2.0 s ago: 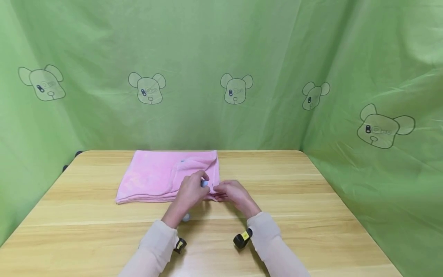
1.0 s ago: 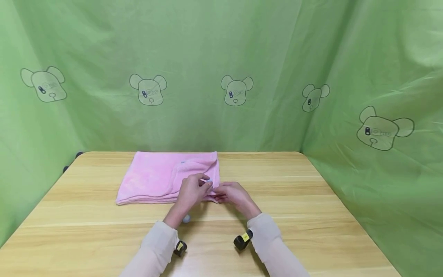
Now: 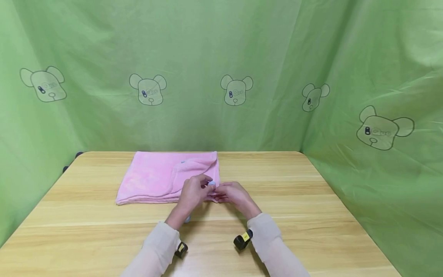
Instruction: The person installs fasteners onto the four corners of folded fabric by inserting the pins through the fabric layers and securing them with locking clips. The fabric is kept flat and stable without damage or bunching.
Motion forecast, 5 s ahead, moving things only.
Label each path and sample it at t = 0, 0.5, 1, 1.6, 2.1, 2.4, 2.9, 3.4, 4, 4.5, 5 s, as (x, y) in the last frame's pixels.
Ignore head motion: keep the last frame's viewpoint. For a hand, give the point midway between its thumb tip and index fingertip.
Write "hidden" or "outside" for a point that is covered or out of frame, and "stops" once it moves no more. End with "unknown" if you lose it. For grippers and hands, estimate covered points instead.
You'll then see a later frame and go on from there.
blue-headed fastener pin: hidden hidden hidden hidden hidden hidden hidden hidden (206, 177) (185, 164) (182, 161)
left hand: (225, 182) (225, 182) (225, 182) (225, 184) (225, 185) (224, 188) (220, 191) (220, 188) (215, 178) (196, 169) (194, 166)

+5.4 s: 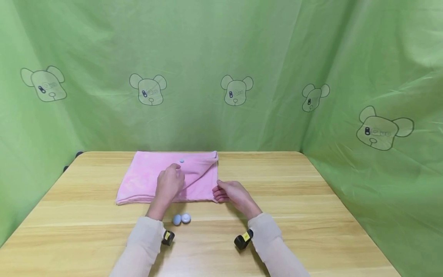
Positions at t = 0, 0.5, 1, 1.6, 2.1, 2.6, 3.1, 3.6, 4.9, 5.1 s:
left hand: (193, 169) (216, 190) (214, 197) (213, 189) (218, 187) stops
right hand: (226, 186) (226, 186) (226, 188) (222, 189) (223, 186) (223, 186) (229, 182) (249, 181) (257, 196) (257, 193)

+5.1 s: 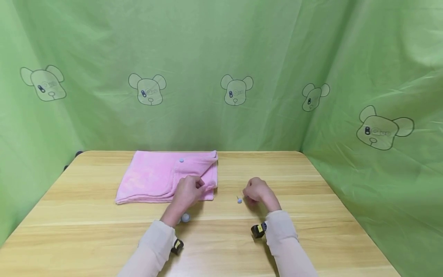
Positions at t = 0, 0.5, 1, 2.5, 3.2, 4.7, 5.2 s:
blue-headed fastener pin: (243, 195) (236, 181) (215, 189) hidden hidden hidden hidden
right hand: (256, 192) (243, 185) (227, 191) (223, 194) stops

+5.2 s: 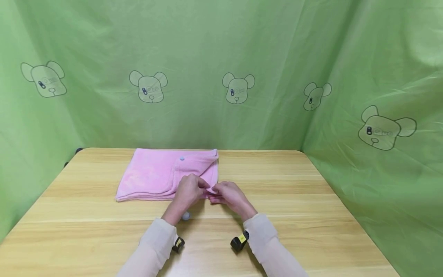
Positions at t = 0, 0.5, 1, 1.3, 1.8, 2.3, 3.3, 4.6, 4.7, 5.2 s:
round blue locking clip: (186, 215) (186, 215) (186, 215) (186, 215) (186, 215) (186, 215) (186, 215) (188, 214) (190, 211) (198, 196)
left hand: (218, 189) (218, 189) (219, 190) (219, 191) (220, 192) (219, 191) (199, 206) (204, 210) (205, 206) (214, 184)

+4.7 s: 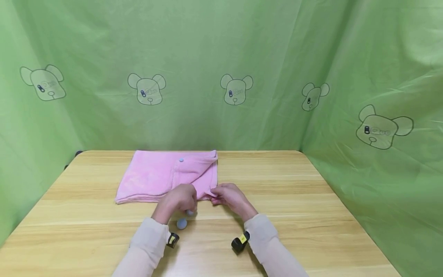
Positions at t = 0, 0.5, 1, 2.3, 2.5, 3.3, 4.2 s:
round blue locking clip: (190, 212) (197, 197) (204, 184) (207, 184) stops
left hand: (204, 208) (213, 185) (219, 182) stops

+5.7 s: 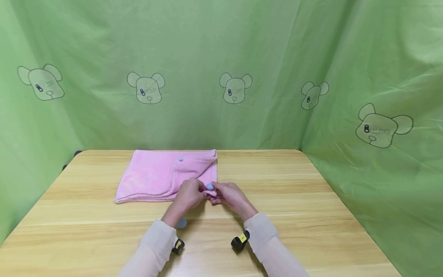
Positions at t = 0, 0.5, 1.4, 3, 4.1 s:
blue-headed fastener pin: hidden (208, 185) (186, 164) stops
left hand: (219, 193) (217, 184) (196, 165) (216, 201) (213, 193)

